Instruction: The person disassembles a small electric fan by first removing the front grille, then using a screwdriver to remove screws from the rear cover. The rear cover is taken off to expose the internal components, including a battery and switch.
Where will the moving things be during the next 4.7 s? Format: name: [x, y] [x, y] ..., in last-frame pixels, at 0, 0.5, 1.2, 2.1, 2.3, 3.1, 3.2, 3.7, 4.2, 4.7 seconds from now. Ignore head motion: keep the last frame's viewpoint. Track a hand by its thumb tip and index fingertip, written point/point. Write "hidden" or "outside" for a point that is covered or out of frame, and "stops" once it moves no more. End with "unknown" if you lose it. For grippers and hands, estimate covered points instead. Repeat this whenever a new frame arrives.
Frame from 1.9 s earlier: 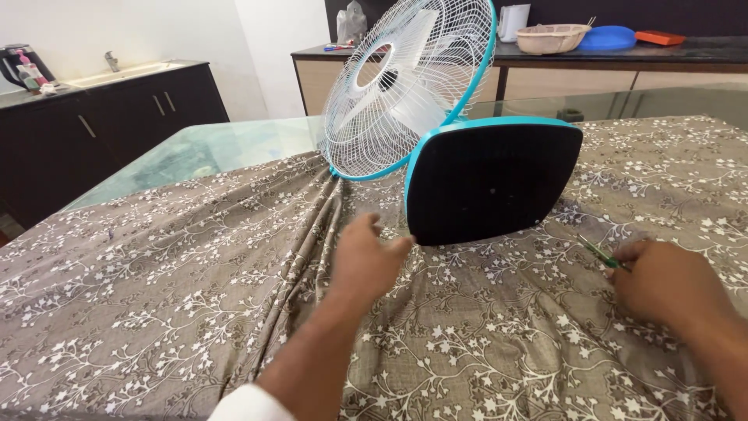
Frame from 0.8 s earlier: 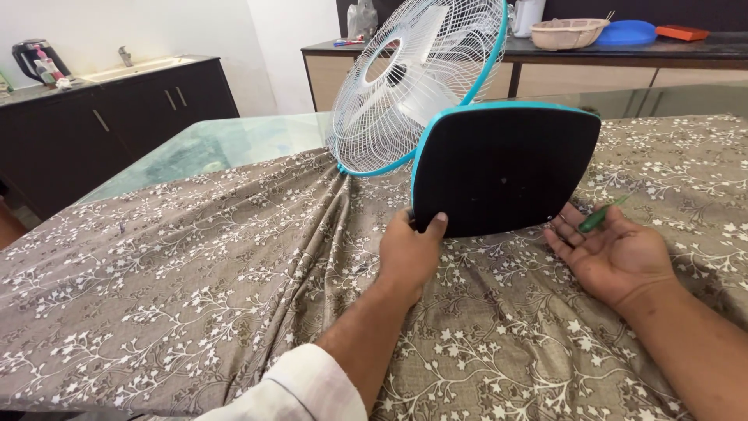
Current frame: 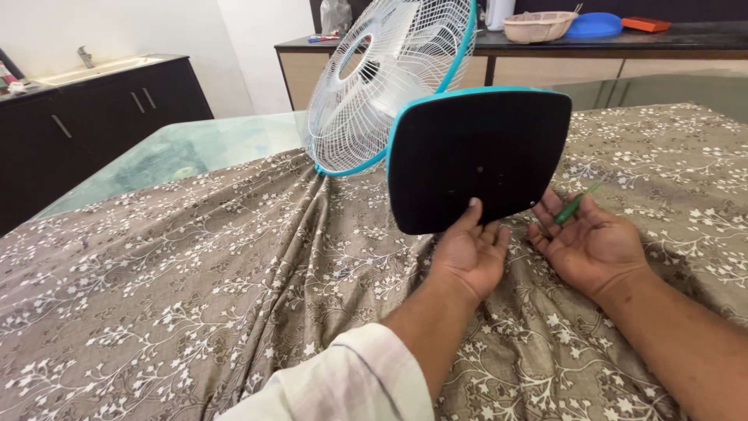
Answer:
green-handled screwdriver: [572, 207] [569, 214] [557, 239] [549, 225] [549, 227] [561, 218] [563, 222] [556, 211] [558, 207] [566, 206]
left hand: [476, 201]/[484, 197] [481, 195]/[508, 197] stops
right hand: [588, 193]/[570, 197] [578, 204]/[561, 205] [560, 229]/[544, 232] [551, 233]/[547, 231] [550, 233]/[546, 231] [553, 223]/[556, 218] [552, 227]/[553, 219] [559, 217]/[562, 218] [565, 216]/[561, 209] [557, 206]/[569, 198]

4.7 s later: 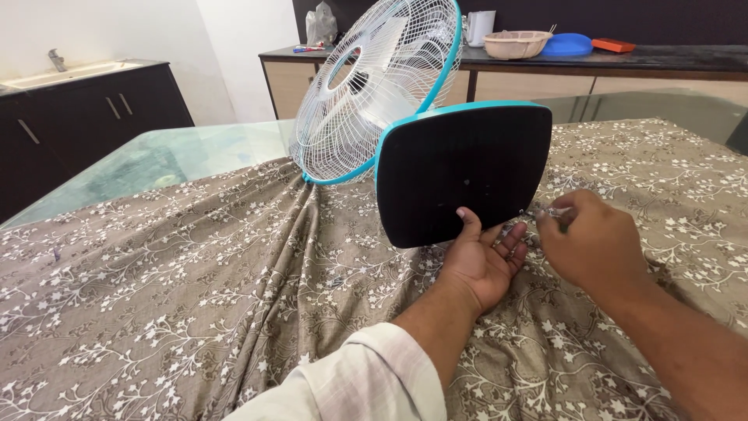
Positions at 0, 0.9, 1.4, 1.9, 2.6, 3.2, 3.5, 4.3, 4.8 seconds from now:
green-handled screwdriver: [553, 215] [552, 220] [557, 221] [554, 223] [559, 242] stops
right hand: [544, 215]/[555, 207] [556, 221]/[577, 205] [551, 226]/[565, 216] [554, 226]/[550, 229] [565, 233]/[552, 235] [567, 234]/[553, 234] [566, 235]/[553, 235] [546, 234]/[556, 226] [545, 240]/[567, 229]

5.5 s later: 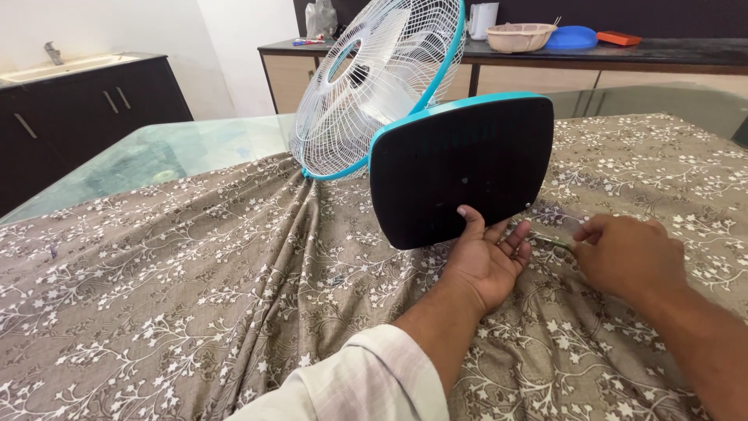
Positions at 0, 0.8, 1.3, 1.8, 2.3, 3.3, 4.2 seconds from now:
right hand: [572, 245]/[579, 234] [534, 204]/[529, 208] [525, 203]/[531, 211] [530, 209]/[535, 213] [539, 204]/[529, 208] [525, 212]/[535, 207] [533, 202]/[528, 207]

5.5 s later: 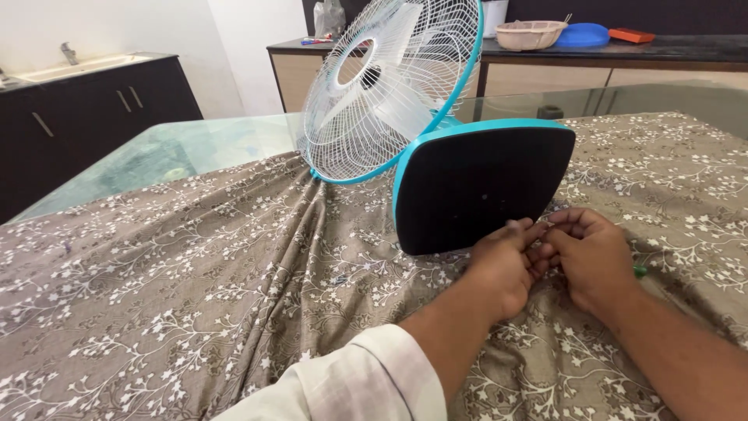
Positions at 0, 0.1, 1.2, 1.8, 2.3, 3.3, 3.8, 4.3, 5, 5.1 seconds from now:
black base cover plate: [484, 191] [482, 190] [482, 190] [478, 193] [491, 206] [688, 190] [686, 239] [668, 242] stops
green-handled screwdriver: [637, 270] [637, 270] [637, 270] [637, 270] [637, 270] [637, 270] [637, 270] [604, 271] [459, 240] [453, 254]
left hand: [516, 218]/[535, 217] [535, 235]/[540, 230] [344, 271]/[330, 251] [440, 179]/[420, 130] [431, 177]/[414, 136] [413, 207]/[370, 169] [425, 247]/[385, 205] [429, 254]/[389, 211] [439, 230]/[420, 216] [439, 229]/[417, 216]
right hand: [546, 233]/[549, 222] [542, 236]/[547, 222] [518, 238]/[527, 240] [454, 188]/[455, 133] [441, 193]/[462, 160] [694, 219]/[701, 207] [682, 271]/[680, 257] [607, 272]/[610, 260] [474, 236]/[462, 247] [470, 240]/[457, 252]

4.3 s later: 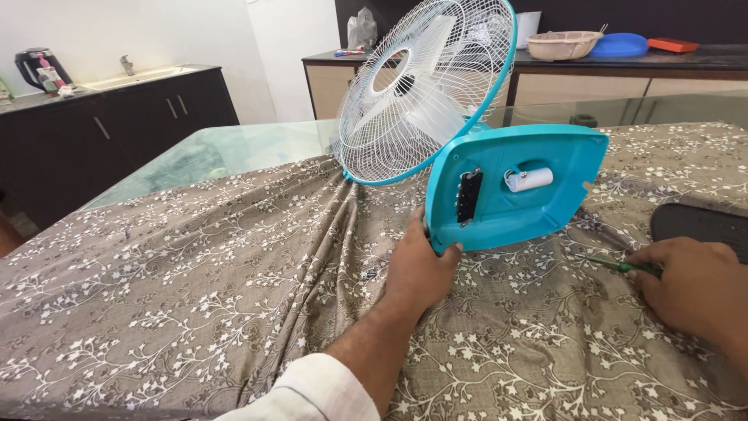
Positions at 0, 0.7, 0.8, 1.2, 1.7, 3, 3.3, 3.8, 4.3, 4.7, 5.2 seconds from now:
green-handled screwdriver: [629, 268] [492, 226] [486, 238] [491, 261] [494, 262] [481, 251] [495, 278] [494, 277] [497, 273] [499, 271] [491, 244]
left hand: [456, 249]/[417, 208] [466, 227]/[447, 215] [465, 226]/[444, 214] [462, 227]/[445, 216] stops
right hand: [633, 277]/[637, 264] [500, 234]/[487, 245] [495, 238]/[482, 250] [491, 244]/[476, 257] [491, 245]/[475, 257] [482, 251]/[476, 253] [487, 256]/[478, 261] [485, 258]/[476, 261] [488, 251]/[479, 258] [494, 251]/[483, 256] [486, 245]/[493, 251]

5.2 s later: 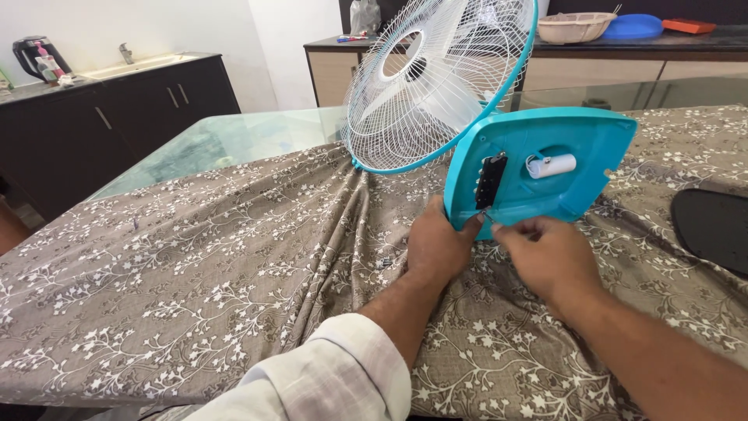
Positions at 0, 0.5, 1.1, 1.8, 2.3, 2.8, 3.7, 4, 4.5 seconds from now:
green-handled screwdriver: [507, 232] [513, 237] [522, 237] [513, 266] [511, 265] [509, 245] [512, 243] [510, 235] [561, 290]
right hand: [501, 233]/[508, 239] [504, 236]/[512, 237] [510, 236]/[513, 227] [503, 240]/[490, 252] [509, 238]/[490, 250] [497, 238]/[499, 243] [506, 227]/[500, 230] [508, 244]/[515, 233] [494, 220]/[488, 229]

